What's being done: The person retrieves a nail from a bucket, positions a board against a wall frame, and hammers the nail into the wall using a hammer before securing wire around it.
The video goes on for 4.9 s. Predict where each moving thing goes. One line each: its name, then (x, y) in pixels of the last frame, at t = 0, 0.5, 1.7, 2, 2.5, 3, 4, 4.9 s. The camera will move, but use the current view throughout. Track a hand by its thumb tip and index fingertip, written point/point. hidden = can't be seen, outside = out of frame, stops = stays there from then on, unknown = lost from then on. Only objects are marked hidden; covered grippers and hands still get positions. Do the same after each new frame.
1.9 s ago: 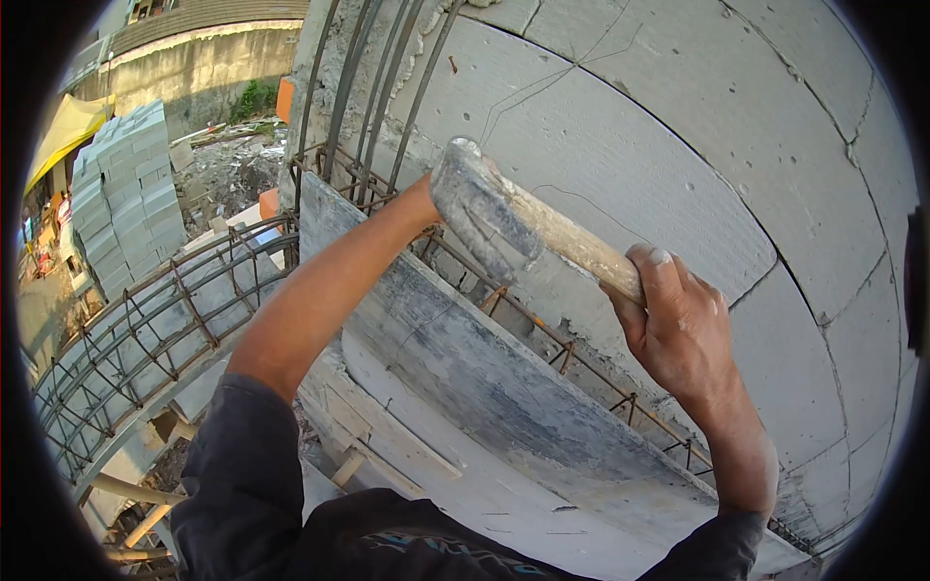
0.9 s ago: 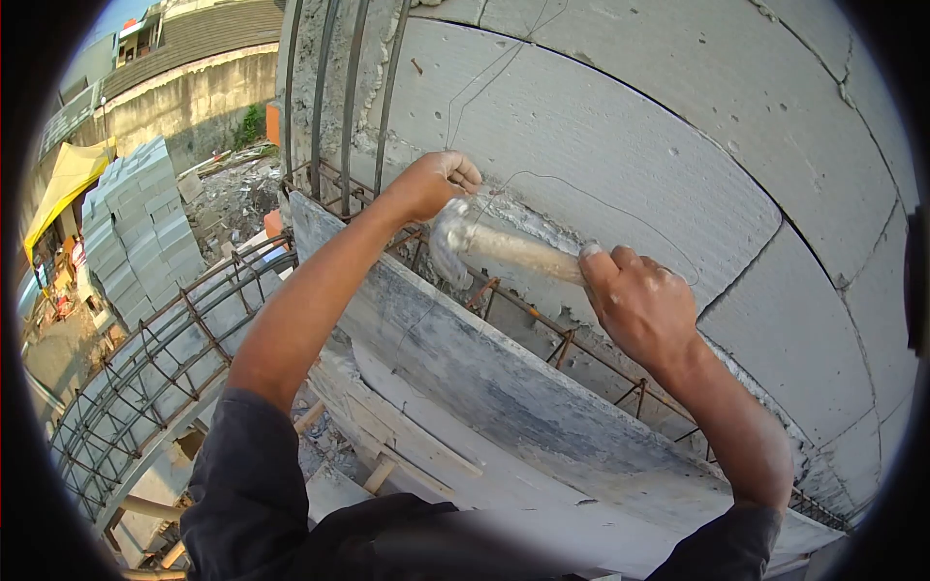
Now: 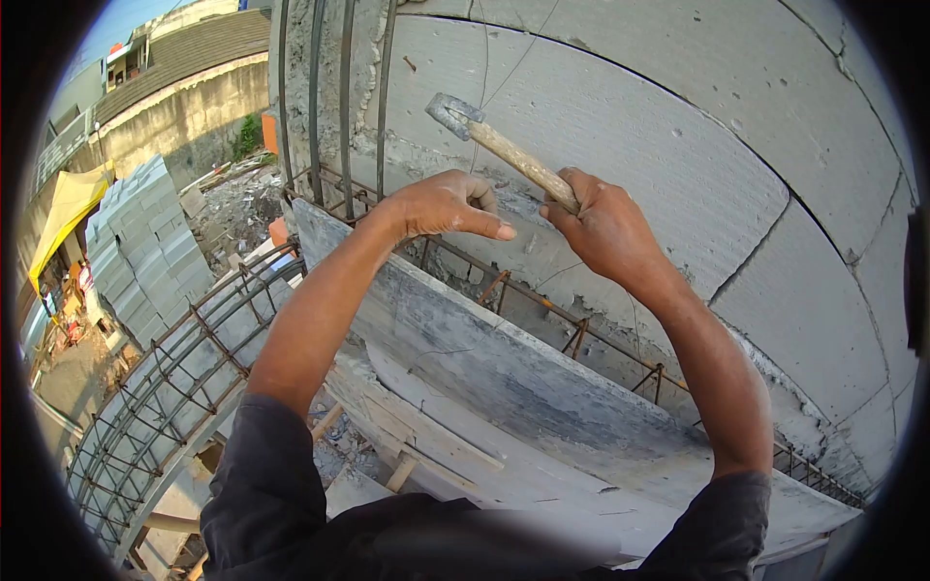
claw hammer with wooden handle: (509, 154) (504, 248) (537, 269) (473, 313) (547, 211) (556, 210) (459, 306) (554, 220)
thin tie wire: (487, 218) (455, 167) (450, 168) (450, 161) (446, 149) stops
left hand: (508, 236)/(485, 223) (479, 203)/(474, 196) stops
right hand: (553, 209)/(566, 200) (595, 283)/(610, 267) (605, 282)/(608, 278) (597, 270)/(603, 260) (612, 261)/(617, 252) (627, 259)/(631, 252) (597, 275)/(599, 256) (607, 266)/(614, 256)

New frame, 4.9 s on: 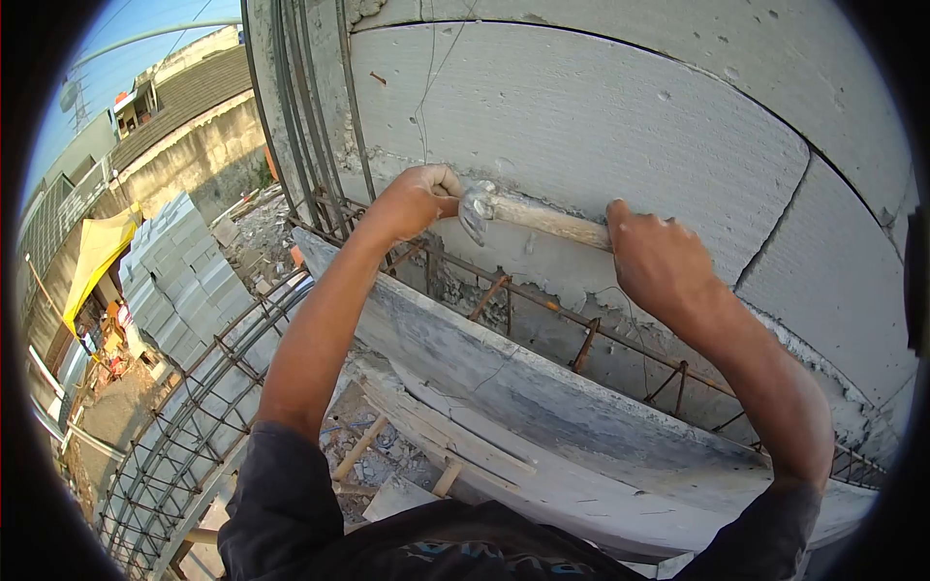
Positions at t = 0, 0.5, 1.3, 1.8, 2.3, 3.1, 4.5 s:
claw hammer with wooden handle: (538, 218) (507, 219) (529, 181) (493, 242) (405, 141) (466, 131) (481, 161)
thin tie wire: (427, 157) (426, 156) (428, 155) (426, 161) (462, 223) (470, 212) (474, 230)
left hand: (466, 207)/(457, 202) (464, 208)/(457, 204) (468, 207)/(458, 203) (471, 206)/(460, 203) (465, 203)/(462, 201) (475, 208)/(476, 210) (491, 194)/(491, 196)
right hand: (604, 262)/(611, 250) (610, 250)/(616, 243) (603, 247)/(615, 242) (554, 286)/(569, 275) (468, 191)/(492, 182) (528, 178)/(534, 156) (511, 229)/(514, 227)

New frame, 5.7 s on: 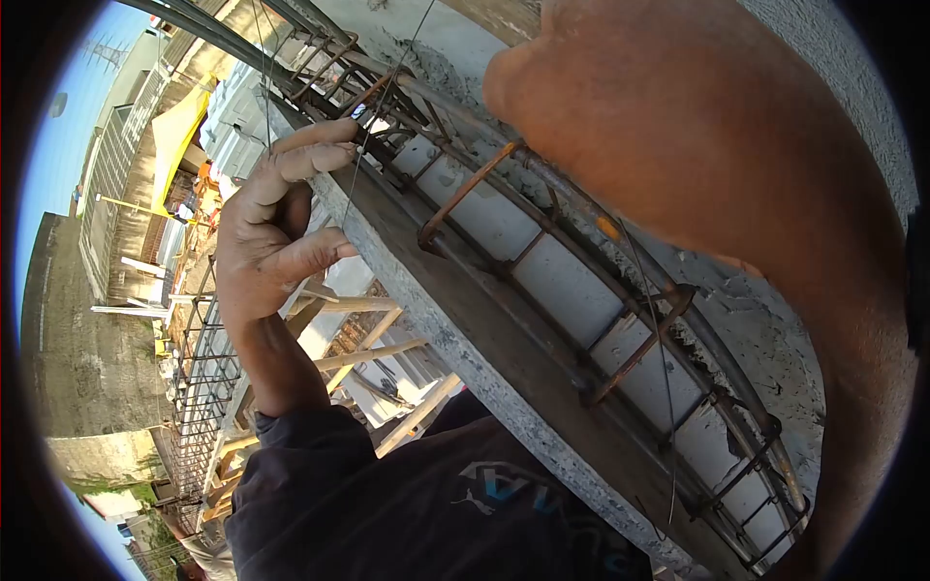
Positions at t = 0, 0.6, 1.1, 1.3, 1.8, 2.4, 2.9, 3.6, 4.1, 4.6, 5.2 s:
claw hammer with wooden handle: (501, 17) outside outside outside outside outside outside outside outside outside outside
thin tie wire: (371, 128) (364, 138) (406, 54) (369, 92) (432, 31) (423, 25) (407, 46) (423, 11) (446, 1) (426, 16) (416, 37)
left hand: (356, 253)/(336, 154) (358, 253)/(339, 170) (351, 255)/(346, 170) (311, 191)/(338, 130) (421, 19)/(447, 6) (418, 14)/outside (418, 19)/outside outside outside outside (427, 5)/outside
right hand: (557, 79)/(559, 53) (549, 68)/(556, 39) (528, 74)/(550, 53) (525, 81)/(544, 66) (483, 85)/(512, 13) (398, 71)/(470, 6) (329, 70)/(397, 25) outside outside (599, 29)/outside (404, 79)/(454, 18)

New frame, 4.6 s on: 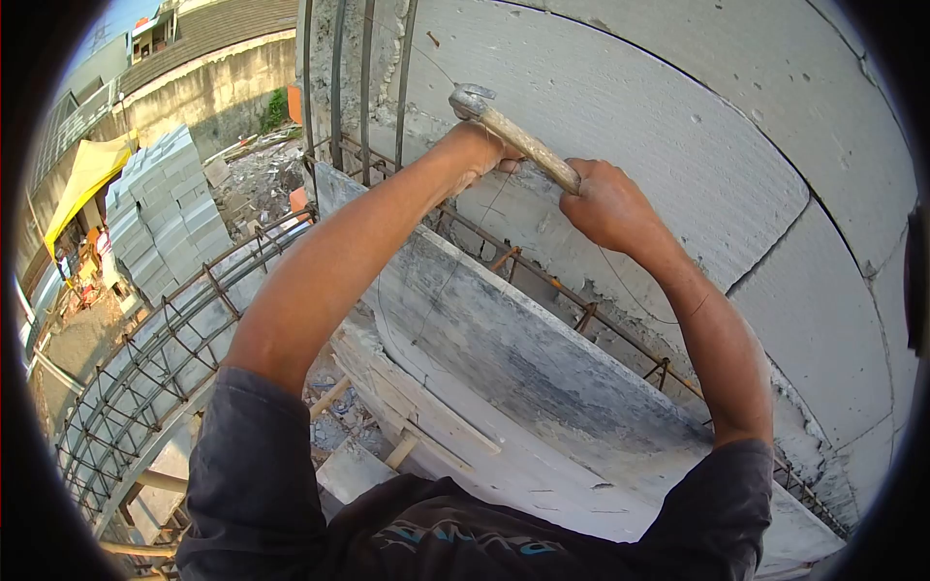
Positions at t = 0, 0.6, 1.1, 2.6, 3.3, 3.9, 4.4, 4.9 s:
claw hammer with wooden handle: (523, 144) (540, 146) (513, 90) (517, 171) (624, 166) (651, 152) (676, 168) (698, 193)
thin tie wire: (504, 182) (502, 189) (505, 178) (483, 203) (486, 174) (473, 167) (494, 146) (463, 194)
left hand: (529, 147)/(528, 156) (508, 177)/(523, 165) (514, 173)/(518, 168) (514, 172)/(517, 183) (512, 142)/(505, 157) (525, 176)/(507, 172) (509, 184)/(490, 173) (509, 171)/(507, 186)
right hand: (573, 202)/(565, 189) (531, 202)/(518, 187) (527, 160)/(527, 154) (510, 228)/(509, 208) (621, 249)/(620, 220) (648, 239)/(640, 206) (667, 237)/(665, 228) (695, 278)/(694, 260)

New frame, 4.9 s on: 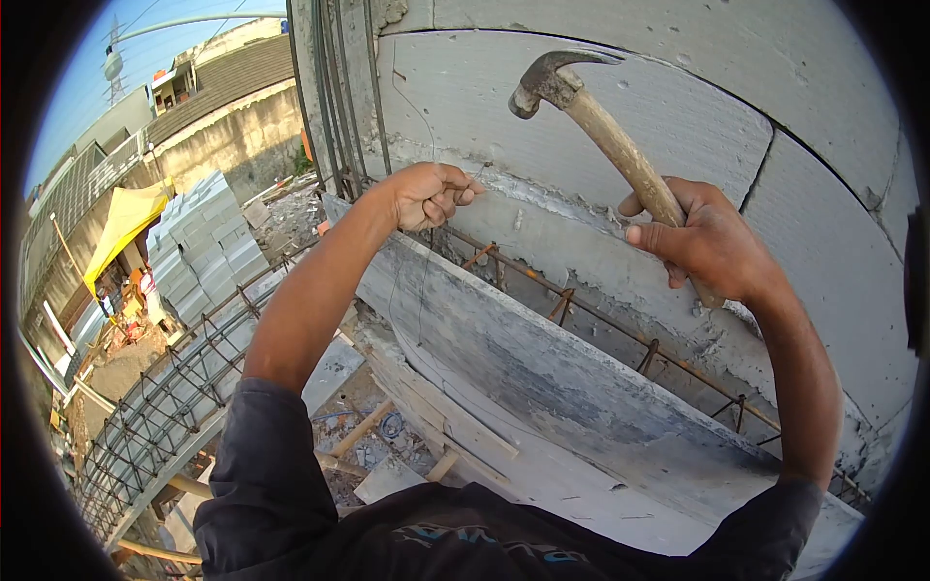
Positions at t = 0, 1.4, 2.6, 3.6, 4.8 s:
claw hammer with wooden handle: (616, 151) (577, 177) (583, 183) (591, 174) (573, 190)
thin tie wire: (436, 203) (431, 220) (428, 204) (430, 249) (428, 259)
left hand: (473, 177)/(477, 191) (445, 199)/(447, 203) (428, 172)/(437, 160) (419, 258)/(421, 255) (425, 298)/(422, 302)
right hand: (625, 236)/(638, 222) (608, 266)/(620, 240) (616, 264)/(627, 242) (625, 255)/(635, 238) (605, 256)/(623, 237)

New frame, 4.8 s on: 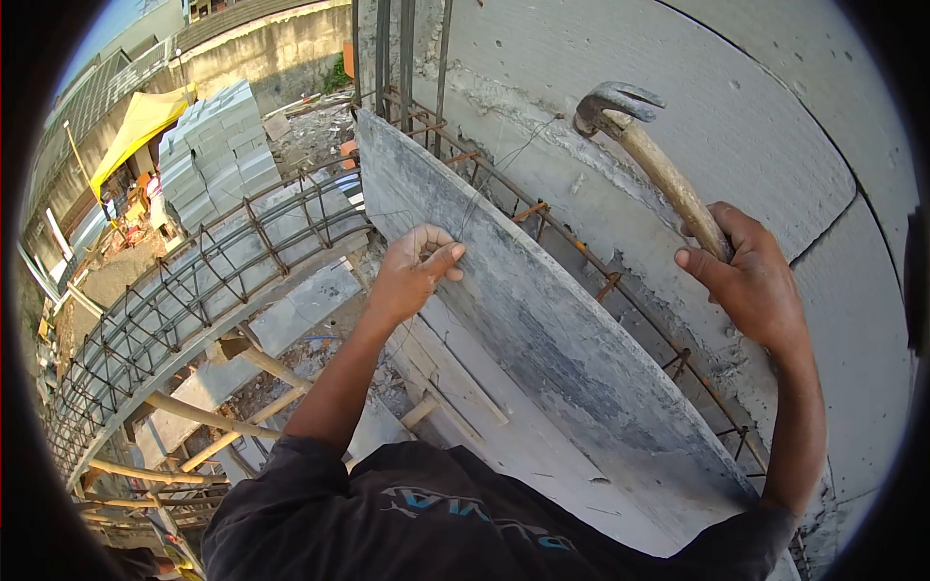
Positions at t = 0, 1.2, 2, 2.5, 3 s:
claw hammer with wooden handle: (663, 174) (594, 168) (572, 160) (552, 172) (617, 147)
left hand: (460, 247)/(453, 250) (451, 253)/(439, 267) stops
right hand: (682, 256)/(698, 240) (648, 230)/(656, 224) (652, 206)/(656, 204) (643, 215)/(650, 211) (674, 220)/(681, 219)

